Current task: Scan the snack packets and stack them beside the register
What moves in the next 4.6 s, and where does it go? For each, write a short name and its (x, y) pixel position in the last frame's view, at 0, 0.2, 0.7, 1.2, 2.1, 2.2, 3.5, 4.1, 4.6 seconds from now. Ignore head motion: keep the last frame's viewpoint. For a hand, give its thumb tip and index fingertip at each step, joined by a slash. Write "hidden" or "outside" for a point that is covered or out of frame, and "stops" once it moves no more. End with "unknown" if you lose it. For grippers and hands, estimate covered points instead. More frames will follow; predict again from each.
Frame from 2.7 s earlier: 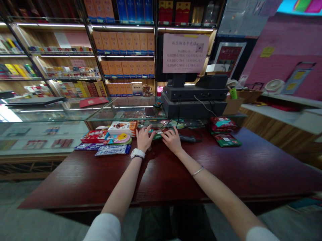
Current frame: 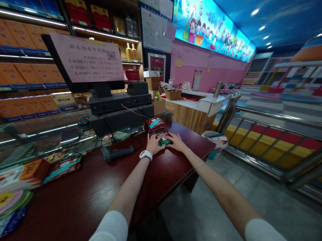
left hand: (165, 146)/(162, 138) (165, 144)/(162, 138) (163, 147)/(165, 142) (163, 149)/(165, 143) (163, 149)/(164, 141) (163, 149)/(163, 141) (94, 171)/(93, 158) (64, 181)/(60, 170) (57, 184)/(51, 174)
right hand: (167, 144)/(165, 137) (167, 144)/(165, 137) (170, 141)/(168, 139) (170, 142)/(167, 142) (170, 144)/(165, 138) (170, 144)/(165, 138) (109, 167)/(104, 155) (76, 178)/(69, 165) (74, 176)/(71, 163)

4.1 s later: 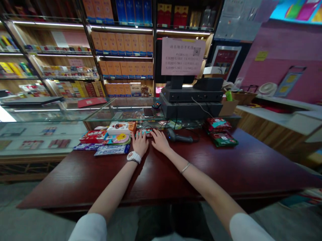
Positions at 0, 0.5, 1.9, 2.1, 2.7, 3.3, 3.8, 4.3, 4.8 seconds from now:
red and teal snack packet: (145, 133) (145, 133) (148, 135) (148, 131) (157, 124) (156, 127) (157, 127) (157, 131) (158, 132)
left hand: (148, 140)/(145, 132) (143, 140)/(140, 133) (146, 141)/(146, 136) (145, 138)/(145, 134) (151, 132)/(152, 129) (149, 136)/(151, 130) (150, 136)/(154, 131) (150, 134)/(152, 129) (151, 138)/(158, 129)
right hand: (153, 141)/(150, 131) (149, 140)/(148, 131) (152, 140)/(150, 132) (152, 138)/(151, 129) (164, 132)/(161, 125) (162, 136)/(157, 129) (165, 136)/(159, 129) (163, 132)/(161, 131) (160, 131)/(160, 131)

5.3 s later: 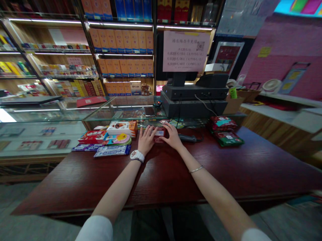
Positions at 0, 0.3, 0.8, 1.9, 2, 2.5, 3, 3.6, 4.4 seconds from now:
red and teal snack packet: (160, 134) (159, 135) (159, 136) (159, 135) (160, 135) (159, 134) (154, 132) stops
black handheld barcode scanner: (185, 138) (185, 138) (185, 138) (185, 138) (185, 138) (181, 136) (178, 132) (175, 134) (174, 134)
left hand: (154, 139)/(157, 128) (156, 140)/(156, 129) (156, 141)/(156, 131) (156, 141)/(157, 132) (156, 142)/(157, 133) (156, 141)/(156, 132) (152, 139)/(153, 131) (149, 139)/(150, 130) (149, 138)/(151, 130)
right hand: (160, 137)/(162, 126) (162, 141)/(157, 131) (162, 142)/(158, 131) (180, 142)/(177, 132) (181, 141)/(177, 132) (182, 140)/(178, 131) (179, 138)/(178, 128) (176, 140)/(174, 131) (176, 141)/(174, 130)

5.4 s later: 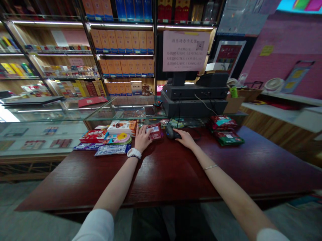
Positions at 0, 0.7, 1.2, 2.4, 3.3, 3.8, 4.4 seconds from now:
red and teal snack packet: (153, 132) (157, 133) (161, 135) (157, 130) (160, 132) (162, 128) (200, 133)
black handheld barcode scanner: (174, 134) (187, 137) stops
left hand: (150, 138)/(152, 130) (154, 140)/(155, 131) (155, 142)/(160, 135) (150, 135)/(153, 136) (158, 139)/(154, 128) (157, 138)/(158, 129) (193, 143)/(193, 134)
right hand: (176, 139)/(173, 128) (168, 135)/(166, 124) (163, 138)/(162, 126) (167, 138)/(163, 127) (169, 137)/(163, 129) (167, 137)/(165, 128) (202, 144)/(201, 133)

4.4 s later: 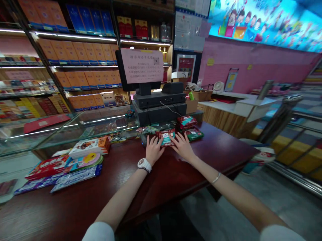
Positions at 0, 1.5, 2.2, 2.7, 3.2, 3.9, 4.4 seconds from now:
red and teal snack packet: (166, 137) (194, 132) stops
left hand: (164, 146)/(163, 138) (193, 140)/(194, 139) (194, 141)/(196, 138) (195, 144)/(196, 138) (194, 143)/(195, 137) (173, 142)/(174, 133) (138, 151)/(138, 142)
right hand: (172, 145)/(169, 136) (204, 138)/(200, 136) (203, 138)/(199, 135) (202, 142)/(200, 132) (201, 141)/(199, 131) (179, 139)/(177, 128) (148, 147)/(144, 136)

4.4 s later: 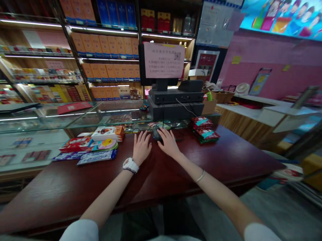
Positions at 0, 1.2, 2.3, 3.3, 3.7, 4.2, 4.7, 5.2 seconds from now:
slim blue and white snack packet: (98, 156) (98, 156) (127, 140) (152, 136) (152, 138) (150, 138) (152, 139) (154, 139)
left hand: (150, 143)/(151, 135) (90, 165)/(93, 156) (118, 147)/(120, 142) (145, 139)/(146, 134) (145, 139)/(146, 137) (142, 138)/(144, 139) (144, 140)/(147, 139) (146, 142)/(151, 138)
right hand: (160, 141)/(157, 130) (103, 162)/(99, 155) (130, 142)/(123, 139) (155, 136)/(153, 133) (156, 137)/(154, 136) (151, 141)/(150, 136) (152, 139)/(151, 137) (154, 138)/(152, 136)

